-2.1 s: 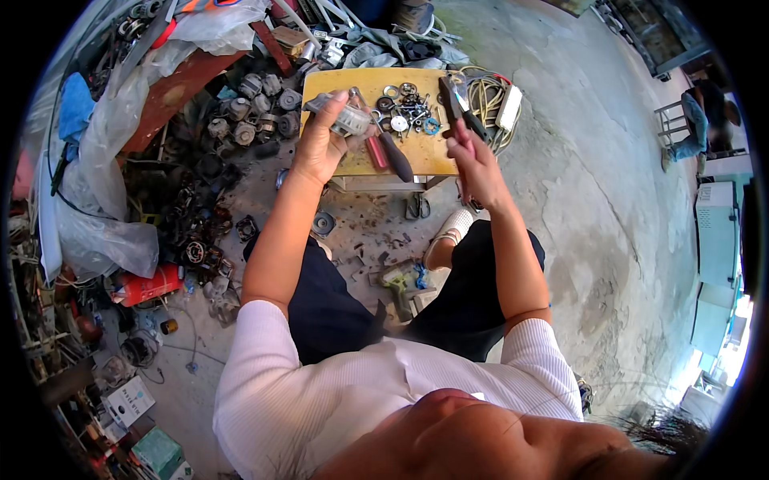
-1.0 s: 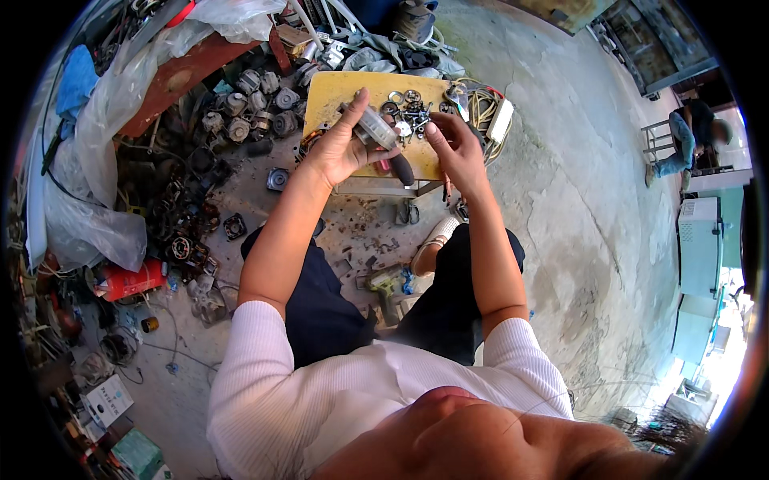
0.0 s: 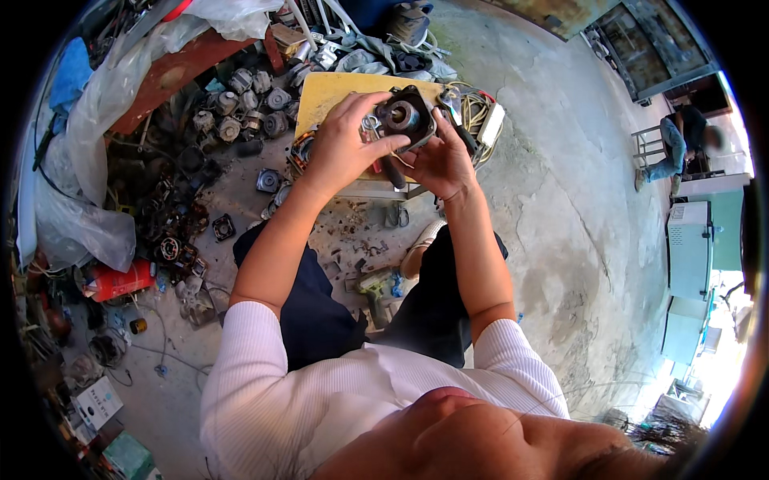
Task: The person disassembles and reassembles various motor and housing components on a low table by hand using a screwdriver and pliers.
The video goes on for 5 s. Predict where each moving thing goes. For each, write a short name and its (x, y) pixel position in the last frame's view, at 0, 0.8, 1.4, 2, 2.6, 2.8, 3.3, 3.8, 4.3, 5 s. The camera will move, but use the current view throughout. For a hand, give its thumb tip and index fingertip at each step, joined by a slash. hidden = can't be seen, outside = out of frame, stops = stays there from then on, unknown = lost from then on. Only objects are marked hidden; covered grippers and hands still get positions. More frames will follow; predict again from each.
square silver motor end cover: (411, 110) (407, 122) (415, 119) (414, 124) (395, 167) (390, 172) (364, 121) (388, 180) (377, 255) (390, 288)
metal motor rotor with shaft: (401, 115) (388, 130) (396, 130) (399, 137) (392, 136) (390, 136) (384, 135) (411, 164) (410, 220) (409, 288)
left hand: (403, 141)/(388, 93) (394, 147)/(388, 116) (404, 148)/(393, 114) (404, 157)/(388, 122) (378, 209)/(393, 127) (376, 209)/(390, 135) (379, 149)/(370, 106) (395, 226)/(394, 130) (386, 282)/(399, 218) (393, 304)/(404, 250)
right hand: (437, 111)/(406, 117) (418, 120)/(400, 111) (429, 121)/(406, 112) (422, 138)/(415, 111) (392, 199)/(412, 124) (388, 208)/(405, 126) (419, 138)/(397, 144) (404, 177)/(377, 182) (378, 267)/(381, 277) (402, 301)/(399, 278)

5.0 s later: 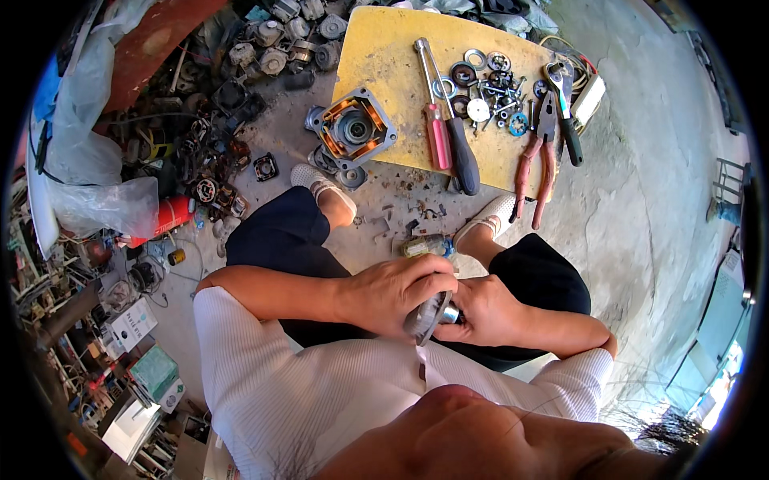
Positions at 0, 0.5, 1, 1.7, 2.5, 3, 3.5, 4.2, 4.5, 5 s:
square silver motor end cover: (428, 314) (412, 300) (416, 265) (185, 66) (197, 62) (217, 55) (273, 43) (356, 36) (353, 42) (298, 57)
metal motor rotor with shaft: (449, 314) (460, 311) (457, 241) hidden hidden hidden hidden hidden hidden hidden
black-handled screwdriver: (455, 126) (455, 126) (455, 126) (455, 126) (455, 126) (455, 126) (455, 126) (440, 135) (436, 102) (430, 148)
left hand: (426, 333)/(454, 286) (407, 310)/(429, 250) (405, 311)/(438, 239) (149, 99)/(180, 31) (153, 97)/(194, 24) (170, 78)/(210, 19) (205, 47)/(291, 6) (280, 14)/(380, 3) (284, 18)/(378, 8) (227, 39)/(312, 5)
right hand: (438, 329)/(443, 299) (450, 314)/(460, 296) (450, 259)/(449, 240) unknown

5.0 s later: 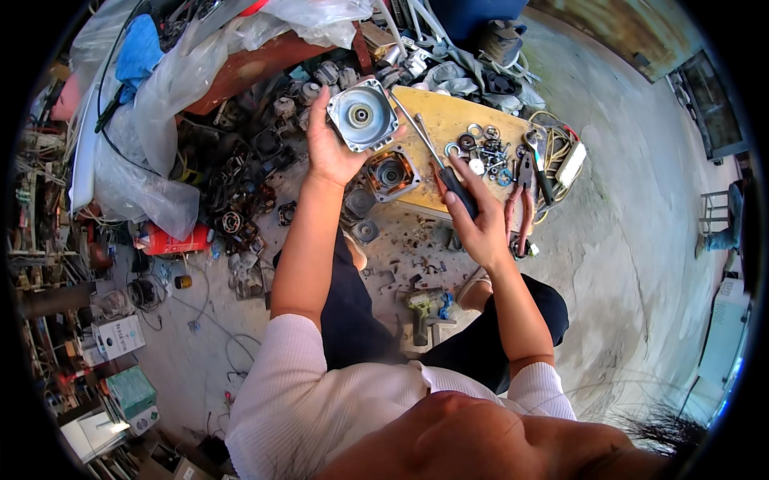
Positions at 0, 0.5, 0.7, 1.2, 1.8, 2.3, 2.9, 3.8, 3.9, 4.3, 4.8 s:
square silver motor end cover: (362, 115) (379, 122) (378, 123) (381, 129) (394, 119) (392, 115) (388, 111) (373, 120) (374, 120) (386, 130) (390, 125)
black-handled screwdriver: (447, 175) (443, 186) (442, 185) (449, 193) (440, 191) (429, 188) (423, 186) (441, 197) (443, 197) (453, 203) (439, 202)
left hand: (319, 89)/(374, 81) (351, 93)/(395, 91) (357, 95)/(395, 91) (368, 102)/(404, 90) (383, 91)/(409, 82) (376, 90)/(397, 80) (364, 86)/(392, 77) (338, 89)/(393, 79) (340, 90)/(397, 80) (378, 117)/(406, 91) (378, 103)/(407, 86)
right hand: (449, 197)/(454, 160) (456, 208)/(448, 174) (454, 205)/(445, 174) (462, 202)/(443, 185) (437, 200)/(431, 180) (422, 198)/(427, 178) (418, 196)/(423, 173) (454, 198)/(432, 175) (454, 199)/(433, 175) (465, 204)/(441, 178) (441, 204)/(427, 177)

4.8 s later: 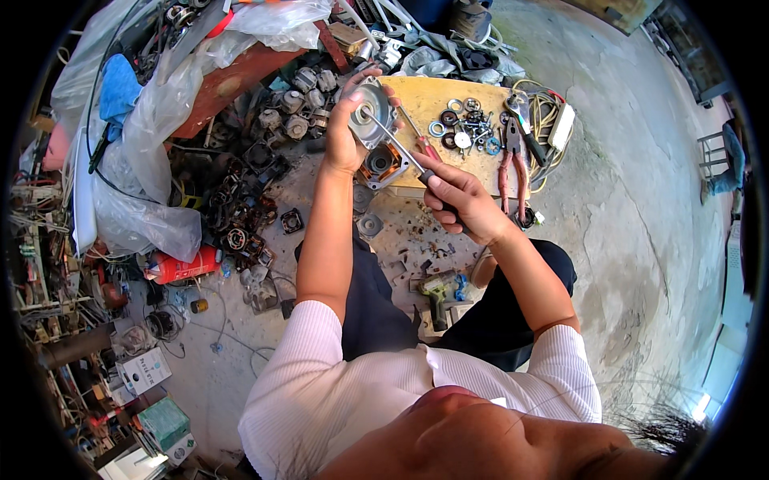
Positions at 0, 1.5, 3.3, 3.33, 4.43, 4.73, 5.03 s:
square silver motor end cover: (369, 113) (398, 97) (398, 115) (397, 116) (404, 136) (407, 135) (424, 130)
black-handled screwdriver: (427, 176) (449, 142) (455, 201) (461, 202) (453, 224) (457, 223) (463, 207)
left hand: (352, 94)/(378, 73) (381, 80)/(392, 64) (380, 94)/(407, 81) (377, 93)/(408, 80) (381, 108)/(434, 92) (390, 107)/(436, 95) (410, 104)/(443, 93)
right hand: (431, 180)/(414, 157) (459, 166)/(448, 138) (461, 222)/(455, 186) (464, 222)/(458, 185) (463, 235)/(450, 193) (463, 225)/(449, 191) (463, 210)/(456, 181)

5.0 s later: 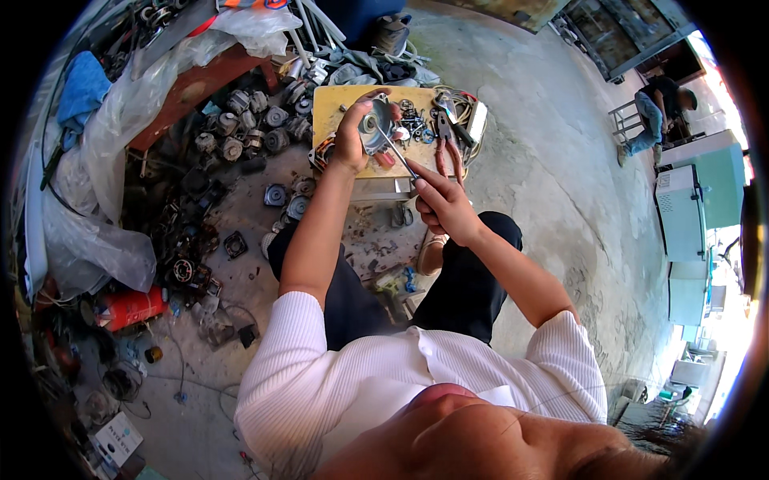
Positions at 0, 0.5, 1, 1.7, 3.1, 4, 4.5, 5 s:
square silver motor end cover: (375, 125) (375, 113) (369, 114) (364, 118) (370, 122) (355, 144) (354, 147) (341, 133)
black-handled screwdriver: (417, 182) (415, 162) (434, 159) (436, 169) (414, 179) (391, 214) (389, 219) (395, 202)
left hand: (365, 102)/(388, 93) (371, 96)/(380, 84) (347, 88)/(377, 82) (339, 89)/(383, 83) (358, 97)/(383, 88) (340, 125)/(376, 111) (331, 121)/(367, 114) (312, 108)/(353, 97)
right hand: (419, 183)/(407, 164) (419, 175)/(410, 150) (435, 169)/(435, 143) (445, 170)/(435, 168) (411, 185)/(408, 186) (397, 204)/(393, 231) (396, 211)/(391, 238) (398, 206)/(380, 212)

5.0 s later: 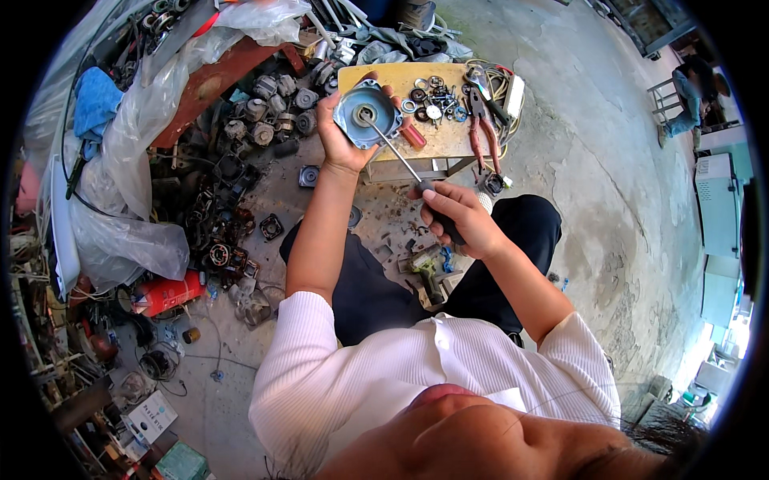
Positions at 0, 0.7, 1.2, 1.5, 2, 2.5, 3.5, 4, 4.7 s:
square silver motor end cover: (365, 115) (370, 114) (370, 108) (376, 109) (382, 109) (389, 94) (371, 100) (362, 111) (379, 115)
black-handled screwdriver: (424, 186) (424, 181) (415, 177) (419, 178) (416, 172) (427, 154) (472, 145) (452, 151) (451, 156)
left hand: (332, 92)/(374, 77) (337, 94)/(379, 74) (343, 90)/(380, 73) (353, 90)/(387, 72) (367, 86)/(389, 72) (375, 74)/(388, 59) (348, 75)/(385, 71) (332, 81)/(379, 74) (356, 85)/(397, 81)
right hand: (428, 191)/(410, 196) (438, 177)/(404, 182) (424, 172)/(397, 183) (429, 171)/(405, 187) (418, 166)/(421, 195) (421, 156)/(428, 178) (468, 147)/(468, 153) (452, 161)/(456, 161) (448, 164)/(463, 165)

